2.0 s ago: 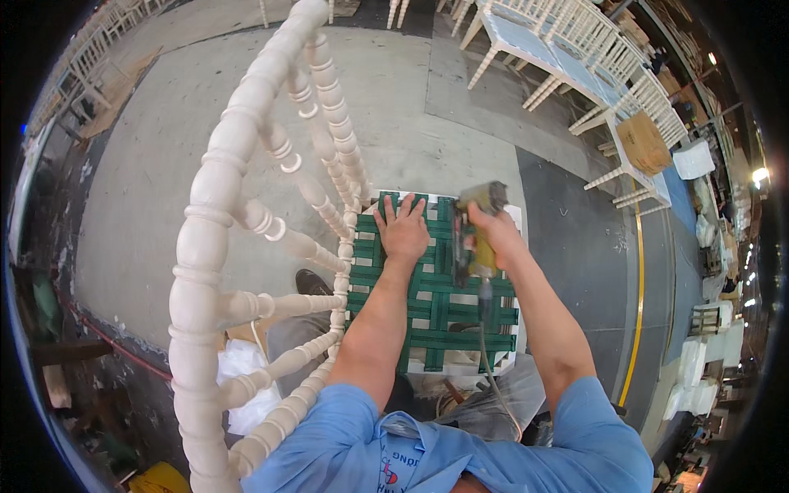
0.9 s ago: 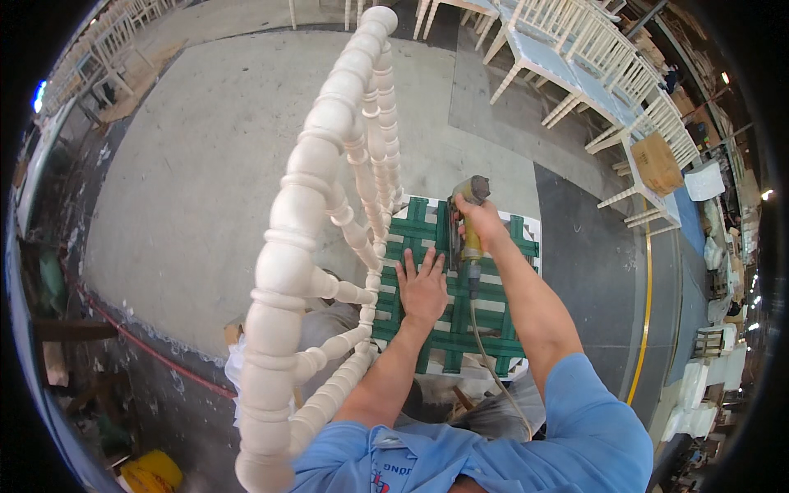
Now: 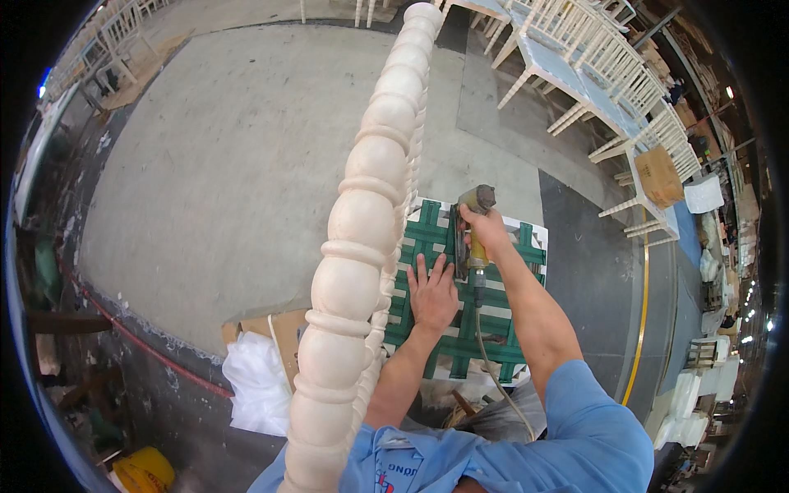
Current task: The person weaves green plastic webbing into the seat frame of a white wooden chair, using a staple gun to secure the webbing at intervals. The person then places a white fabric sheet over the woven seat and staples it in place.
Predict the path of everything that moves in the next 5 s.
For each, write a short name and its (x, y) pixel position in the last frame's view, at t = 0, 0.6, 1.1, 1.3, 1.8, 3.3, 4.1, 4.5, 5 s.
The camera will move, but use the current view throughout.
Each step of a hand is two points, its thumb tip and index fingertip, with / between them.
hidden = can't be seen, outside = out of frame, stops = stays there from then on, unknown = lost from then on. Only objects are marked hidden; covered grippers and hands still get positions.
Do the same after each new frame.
yellow pneumatic staple gun: (475, 230) (481, 230) (539, 273) (593, 365) (558, 458) (548, 473) stops
green webbing strap: (446, 259) (451, 256) (422, 340) (422, 340) (410, 358) (422, 368) (427, 340) (418, 338) (418, 343)
white wooden chair with green webbed seat: (425, 286) (425, 286) (425, 286) (444, 283) (441, 267) (431, 276) stops
left hand: (452, 281)/(450, 264) (451, 282)/(449, 264) (439, 273)/(440, 259) (445, 288)/(444, 276) (410, 325)/(391, 335) (427, 408)/(423, 406) (436, 339)/(441, 353) (423, 332)/(428, 344) (424, 348)/(427, 357)
right hand: (460, 205)/(463, 214) (465, 206)/(469, 216) (539, 245)/(534, 247) (600, 343)/(595, 342) (577, 448)/(567, 446) (426, 345)/(415, 352) (420, 342)/(414, 340) (420, 350)/(412, 353) (420, 329)/(410, 331)

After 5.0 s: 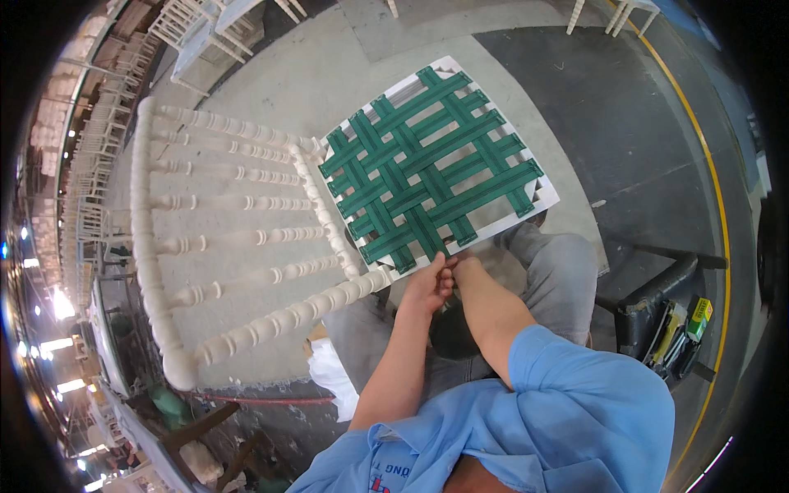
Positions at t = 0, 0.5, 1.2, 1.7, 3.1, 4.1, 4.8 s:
yellow pneumatic staple gun: (667, 333) (667, 333) (667, 333) (667, 333) (464, 274) (459, 278) (521, 303)
green webbing strap: (439, 254) (444, 278) (445, 283) (421, 252) (459, 244) (458, 243) (451, 266)
left hand: (439, 256)/(450, 262) (435, 262)/(445, 265) (432, 241)/(442, 240) (427, 227)/(429, 228) (440, 219)/(455, 214) (425, 232)/(439, 217) (452, 273)/(460, 270)
right hand: (442, 240)/(434, 248) (448, 240)/(444, 248) (458, 242)/(456, 250) (573, 273)/(571, 270) (449, 263)/(459, 263) (443, 271)/(456, 270) (503, 273)/(508, 275)

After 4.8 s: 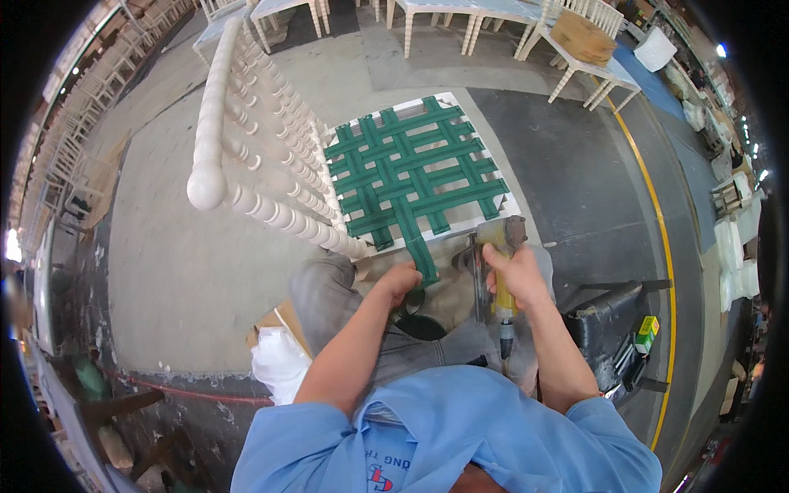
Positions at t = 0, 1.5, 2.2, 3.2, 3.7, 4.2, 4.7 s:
yellow pneumatic staple gun: (499, 265) (439, 252) (647, 301) (614, 335) stops
red-handled scissors: (601, 401) (601, 401) (601, 401) (596, 400) (626, 346) (457, 233) (465, 226)
green webbing strap: (423, 263) (411, 250) (408, 256) (397, 269) (401, 257) (395, 254) (395, 246)
left hand: (424, 267)/(430, 268) (408, 214)/(415, 223) (409, 235)/(413, 232) (401, 243)/(405, 241) (393, 229)/(404, 231) stops
right hand: (482, 245)/(484, 253) (419, 245)/(428, 247) (639, 283)/(639, 288) (590, 405)/(590, 411) (614, 351)/(627, 335) (462, 255)/(457, 230) (468, 245)/(466, 222)

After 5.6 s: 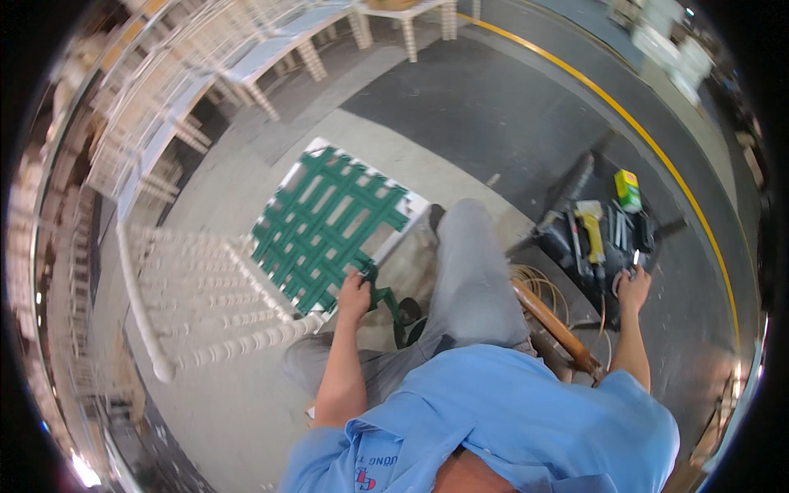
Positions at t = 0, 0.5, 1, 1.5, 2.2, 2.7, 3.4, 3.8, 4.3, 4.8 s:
red-handled scissors: (632, 271) (622, 267) (610, 263) (610, 263) hidden hidden hidden hidden hidden hidden
green webbing strap: (376, 290) (372, 315) (381, 285) (385, 275) (366, 242) (344, 213) (329, 198) (316, 177) (307, 183) (331, 195)
white wooden chair with green webbed seat: (311, 244) (308, 264) stops
left hand: (366, 282)/(363, 276) (372, 318)/(370, 313) (366, 263)/(372, 264) (371, 254)/(378, 248) (356, 246)/(363, 242) (325, 220)/(333, 208) (326, 210)/(321, 201) (313, 182)/(316, 181) (310, 187)/(314, 190) (334, 211)/(342, 212)
right hand: (624, 267)/(633, 262) (546, 180)/(550, 165) (448, 195)/(446, 181) (371, 242)/(381, 245) (342, 207)/(344, 204) (348, 201)/(350, 199) (329, 186)/(337, 185) (326, 167)/(328, 169) (320, 181)/(317, 175) (331, 186)/(332, 185)

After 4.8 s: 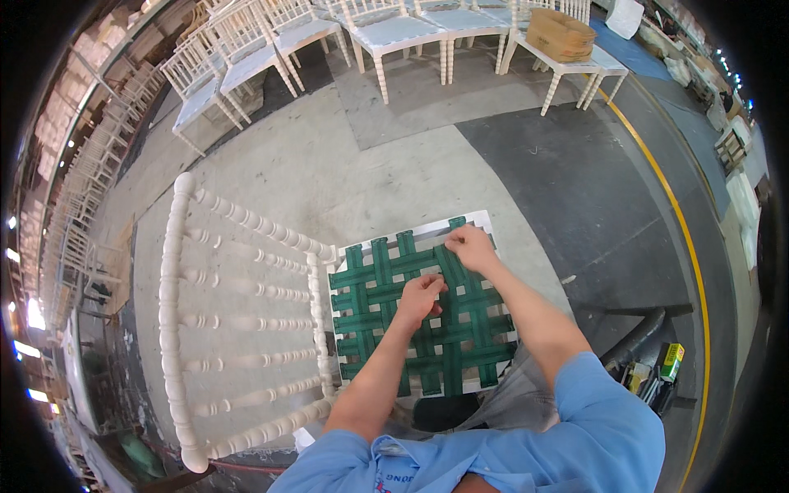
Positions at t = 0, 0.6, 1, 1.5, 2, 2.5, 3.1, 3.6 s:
yellow pneumatic staple gun: (636, 378) (636, 378) (636, 378) (635, 388) (635, 375) (469, 240) (453, 239) (449, 239)
green webbing strap: (446, 261) (439, 258) (446, 317) stops
left hand: (440, 277)/(444, 278) (436, 247)/(429, 229) (435, 248)/(427, 229) (434, 246)/(428, 227) (436, 247)/(429, 227) (440, 246)/(434, 226) (438, 246)/(432, 229) (437, 249)/(435, 240)
right hand: (447, 244)/(447, 241) (433, 225)/(434, 223) (555, 258)/(554, 255) (628, 390)/(632, 390) (627, 372)/(636, 355) (455, 224)/(459, 228) (435, 224)/(444, 230) (430, 226)/(439, 231)

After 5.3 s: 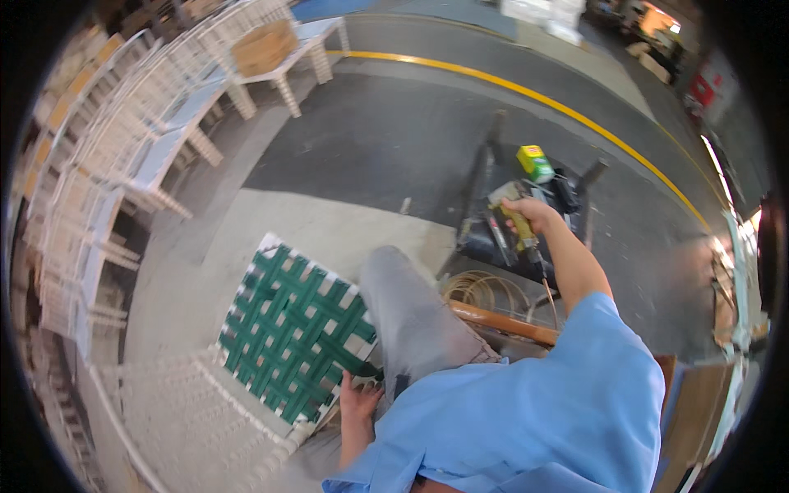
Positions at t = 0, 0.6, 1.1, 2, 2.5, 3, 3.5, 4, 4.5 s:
yellow pneumatic staple gun: (513, 219) (539, 251) stops
green webbing strap: (351, 364) (353, 350) (357, 367) (380, 366) (365, 345) (356, 346) (361, 349) (381, 360) (387, 362)
left hand: (346, 369)/(362, 377) (338, 359)/(341, 353) (358, 358)/(360, 357) (422, 386)/(420, 389) (361, 349)/(376, 344) (356, 348)/(371, 344) (365, 356)/(372, 349) (358, 354)/(368, 343) (355, 338)/(359, 331)
right hand: (500, 198)/(501, 205) (503, 191)/(507, 187) (408, 298)/(404, 295) (368, 361)/(374, 365) (381, 356)/(390, 353) (370, 344)/(374, 349) (348, 327)/(348, 334) (359, 325)/(358, 332) (364, 329)/(362, 337)

